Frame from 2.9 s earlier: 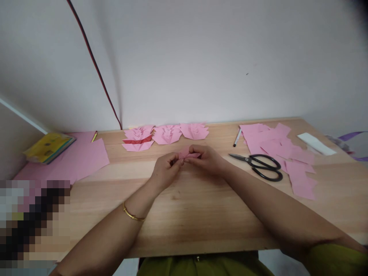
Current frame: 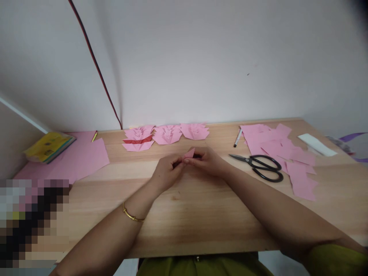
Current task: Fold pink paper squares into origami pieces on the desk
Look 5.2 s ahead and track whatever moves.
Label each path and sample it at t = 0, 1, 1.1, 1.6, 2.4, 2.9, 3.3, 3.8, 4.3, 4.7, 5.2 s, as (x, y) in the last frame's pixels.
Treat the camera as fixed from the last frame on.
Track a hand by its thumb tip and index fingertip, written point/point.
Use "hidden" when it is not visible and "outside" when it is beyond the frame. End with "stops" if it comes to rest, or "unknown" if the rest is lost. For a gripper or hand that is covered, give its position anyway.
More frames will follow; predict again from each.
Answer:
small folded pink paper: (189, 155) (188, 155) (188, 155) (187, 154) (184, 152) (184, 152) (184, 154) (183, 154) stops
left hand: (187, 162)/(189, 164) (184, 161)/(181, 166) (184, 160)/(183, 165) (184, 159)/(181, 164) (182, 156)/(179, 162) (182, 157)/(181, 161) (182, 160)/(182, 161) (183, 159)/(179, 162) (187, 161)/(185, 164) (185, 165)/(185, 163) (186, 165)/(185, 163)

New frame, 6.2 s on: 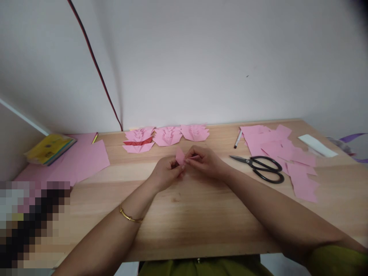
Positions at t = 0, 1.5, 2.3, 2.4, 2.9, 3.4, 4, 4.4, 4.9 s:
left hand: (187, 167)/(184, 171) (186, 162)/(183, 169) (181, 164)/(183, 162) (183, 168)/(185, 168) (184, 170)/(182, 173) (183, 172)/(181, 174) (185, 174)/(183, 174) stops

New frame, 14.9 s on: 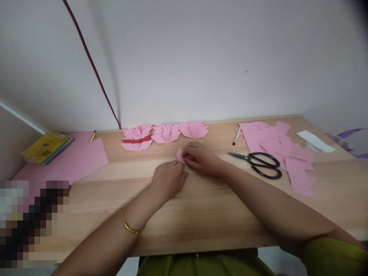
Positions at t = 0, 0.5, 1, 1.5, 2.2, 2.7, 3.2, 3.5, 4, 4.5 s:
left hand: (186, 173)/(181, 174) (186, 173)/(182, 174) (185, 172)/(182, 172) (184, 168)/(180, 170) (185, 163)/(184, 161) (182, 159)/(186, 156) (180, 159)/(185, 157) (181, 159)/(186, 158) (180, 160)/(185, 158) (179, 159)/(183, 160)

